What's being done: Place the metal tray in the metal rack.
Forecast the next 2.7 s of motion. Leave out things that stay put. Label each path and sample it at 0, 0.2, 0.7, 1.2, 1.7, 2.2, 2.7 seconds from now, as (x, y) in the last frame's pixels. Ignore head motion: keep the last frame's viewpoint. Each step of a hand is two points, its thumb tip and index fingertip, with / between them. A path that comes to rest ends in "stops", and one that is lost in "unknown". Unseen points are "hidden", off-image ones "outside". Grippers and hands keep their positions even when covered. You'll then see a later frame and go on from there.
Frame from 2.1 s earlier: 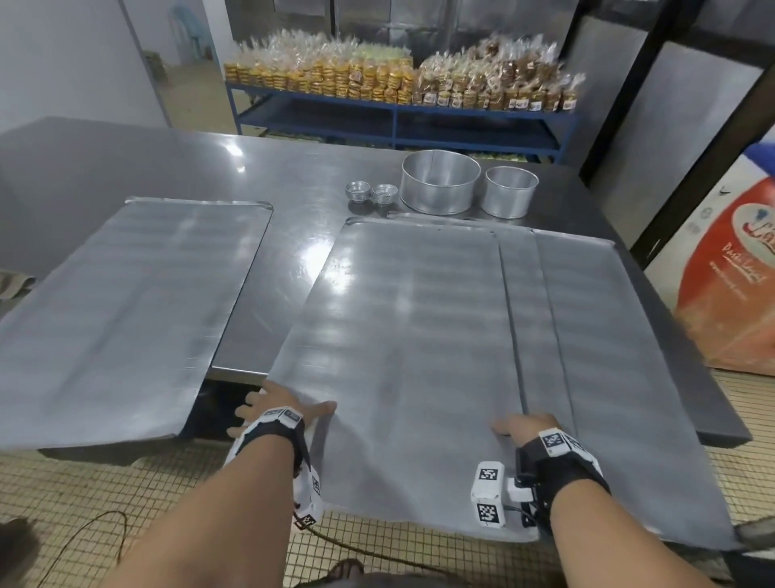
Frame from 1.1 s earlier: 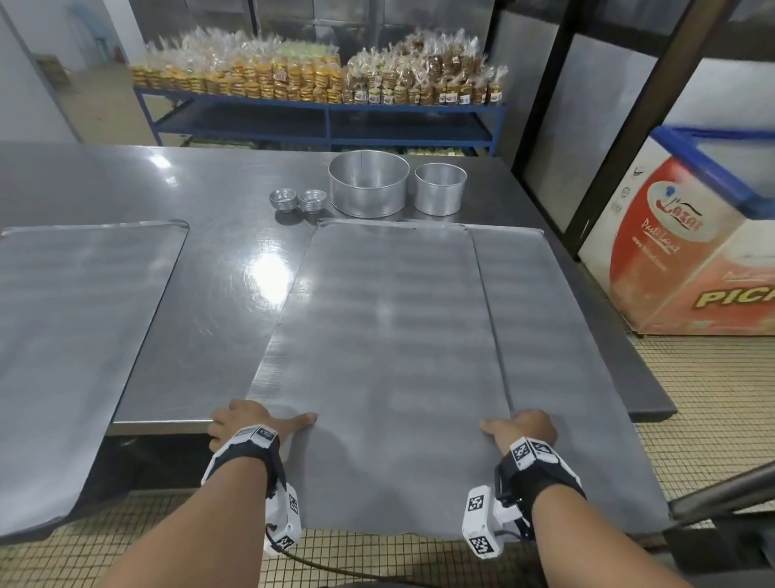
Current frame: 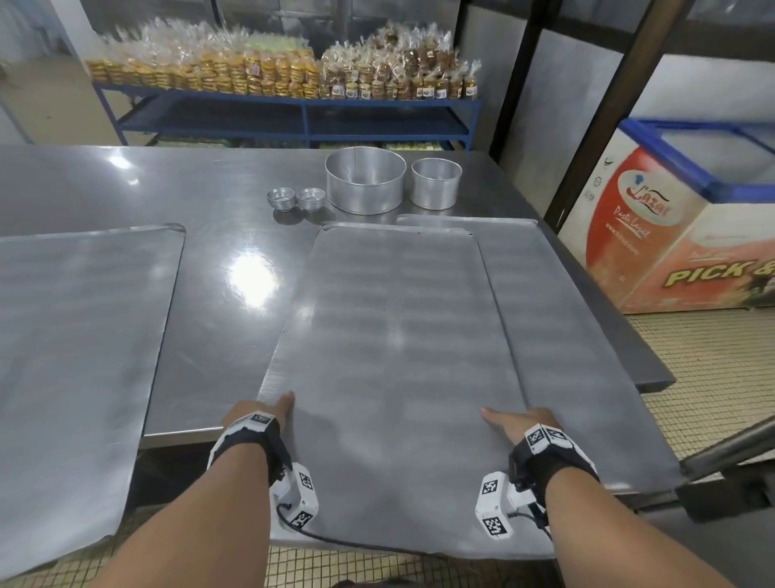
flat metal baking tray: (397, 364) (387, 373) (374, 415) (342, 480) (273, 509) outside outside
left hand: (288, 392)/(267, 425) (279, 404)/(254, 414) (255, 430)/(244, 432) (226, 453)/(219, 440) (173, 450)/(155, 450) (220, 457)/(231, 426) outside/(357, 574)
right hand: (481, 412)/(525, 425) (476, 426)/(516, 440) (496, 459)/(510, 471) outside outside outside unknown

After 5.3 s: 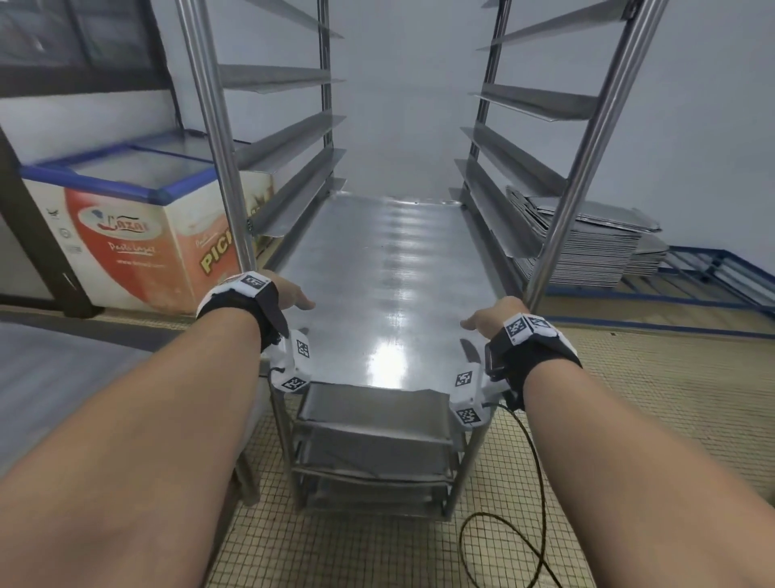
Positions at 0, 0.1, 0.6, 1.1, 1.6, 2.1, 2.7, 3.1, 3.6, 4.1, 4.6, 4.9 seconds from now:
flat metal baking tray: (394, 279) (394, 278) (392, 279) (389, 256) (390, 238) (390, 229) (391, 226) (383, 232) (383, 232) (383, 232) hidden hidden
flat metal baking tray: (54, 382) (54, 382) (54, 382) (54, 382) (54, 382) (54, 382) (54, 382) (54, 382) (39, 464) (63, 471) (68, 476) (35, 531)
left hand: (310, 305)/(278, 297) (313, 320)/(284, 317) (334, 402)/(329, 339) (322, 345)/(333, 308) (332, 309)/(343, 279) (336, 294)/(345, 268) (332, 295)/(336, 268) (276, 348)/(275, 323) (166, 490)/(104, 478) (165, 530)/(3, 584) (148, 567)/outside outside
right hand: (465, 322)/(489, 326) (462, 336)/(486, 338) (450, 399)/(460, 389) (455, 351)/(440, 323) (448, 316)/(442, 302) (444, 301)/(440, 289) (436, 299)/(443, 291) (374, 343)/(373, 314) (243, 402)/(247, 393) (209, 421)/(222, 397) (220, 439)/(237, 418) (209, 488)/(223, 458)

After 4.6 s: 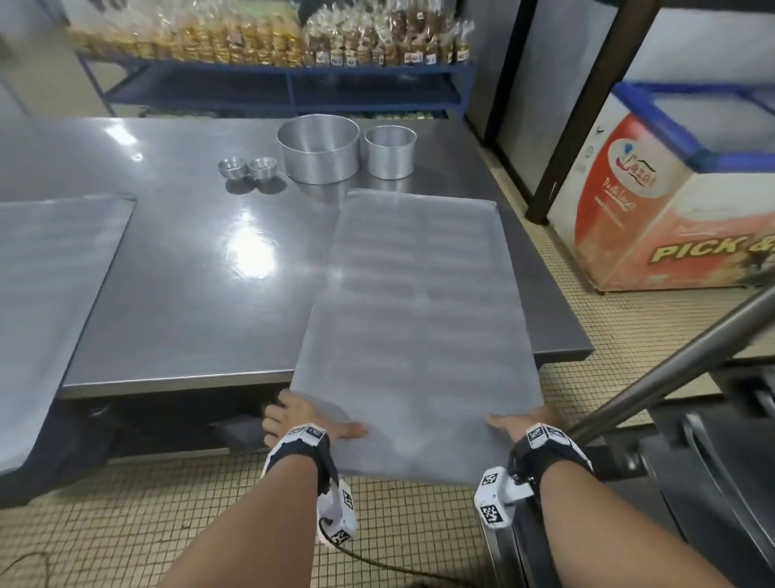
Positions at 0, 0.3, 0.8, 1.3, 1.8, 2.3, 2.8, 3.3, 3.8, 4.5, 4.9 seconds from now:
flat metal baking tray: (420, 318) (379, 330) (239, 363) (98, 404) (1, 401) outside outside outside outside outside outside
left hand: (373, 430)/(294, 412) (314, 442)/(233, 423) (137, 512)/(34, 505) outside outside outside outside outside outside outside outside
right hand: (486, 420)/(515, 422) (441, 440)/(472, 434) (283, 475)/(339, 465) (164, 508)/(223, 480) (65, 485)/(128, 458) (12, 423)/(36, 421) outside/(38, 407) outside/(31, 411) outside/(31, 405) outside/(67, 415) outside/(80, 404)

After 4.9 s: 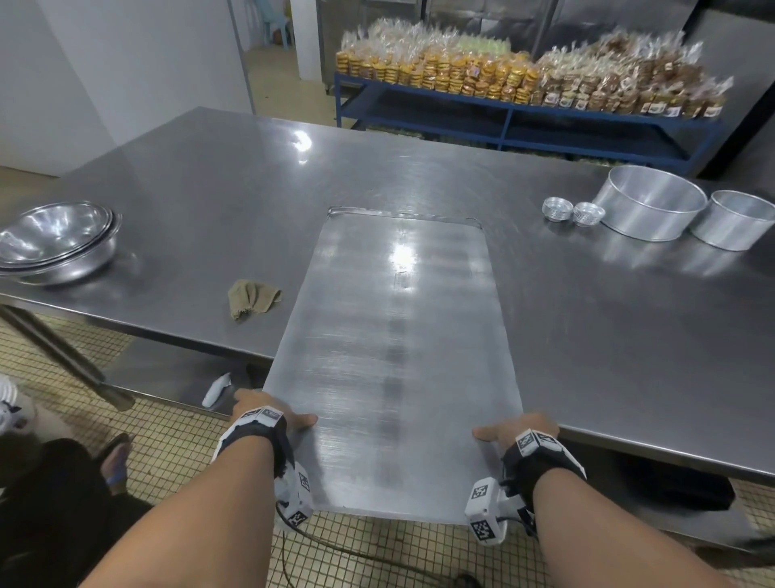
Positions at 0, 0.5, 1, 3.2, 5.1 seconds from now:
flat metal baking tray: (397, 346) (399, 348) (405, 384) outside hidden
left hand: (316, 413)/(250, 392) (316, 397)/(272, 394) (312, 400)/(276, 412) outside unknown
right hand: (469, 428)/(515, 433) (470, 421)/(516, 412) (492, 444)/(510, 446) unknown

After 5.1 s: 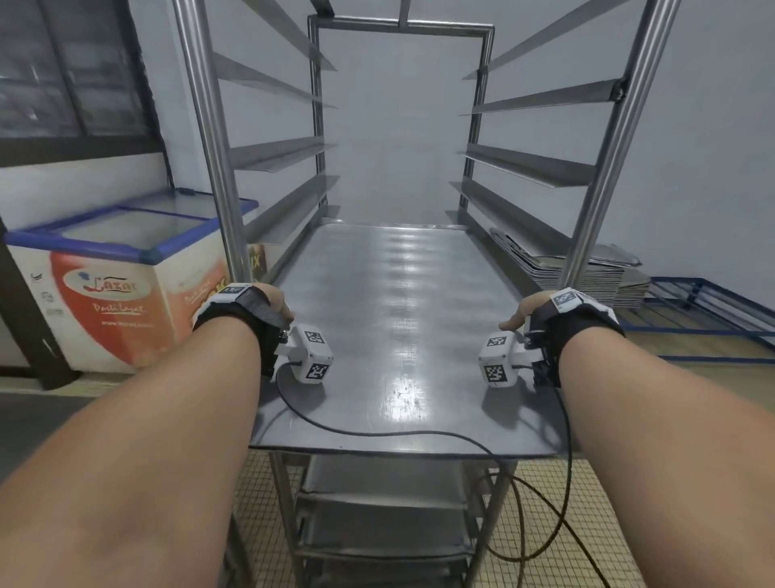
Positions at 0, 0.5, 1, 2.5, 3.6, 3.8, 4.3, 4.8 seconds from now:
flat metal baking tray: hidden (401, 304) (397, 299) (398, 257) (396, 247) stops
tall metal tray rack: (400, 273) (400, 273) (400, 273) (400, 273) (400, 273) (403, 250) (401, 243) (398, 227)

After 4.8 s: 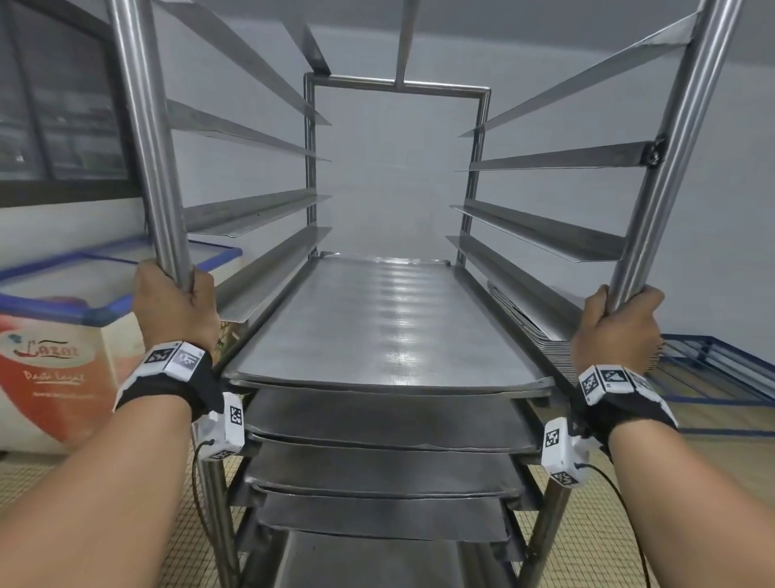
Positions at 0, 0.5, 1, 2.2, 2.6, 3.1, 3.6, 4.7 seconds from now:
tall metal tray rack: (390, 321) (395, 301) (396, 288) (399, 264) (400, 258) (403, 252) (407, 248) (411, 239)
left hand: (191, 267)/(172, 276) (245, 246)/(228, 253) (275, 236)/(261, 240) (322, 217)/(313, 223) (329, 215)/(321, 220) (337, 211)/(330, 216) (349, 209)/(342, 213) (360, 204)/(356, 207)
right hand: (611, 288)/(632, 297) (564, 263)/(579, 270) (535, 250)/(547, 256) (499, 229)/(507, 234) (487, 224)/(495, 229) (480, 220)/(488, 224) (478, 217)/(485, 219) (470, 211)/(476, 214)

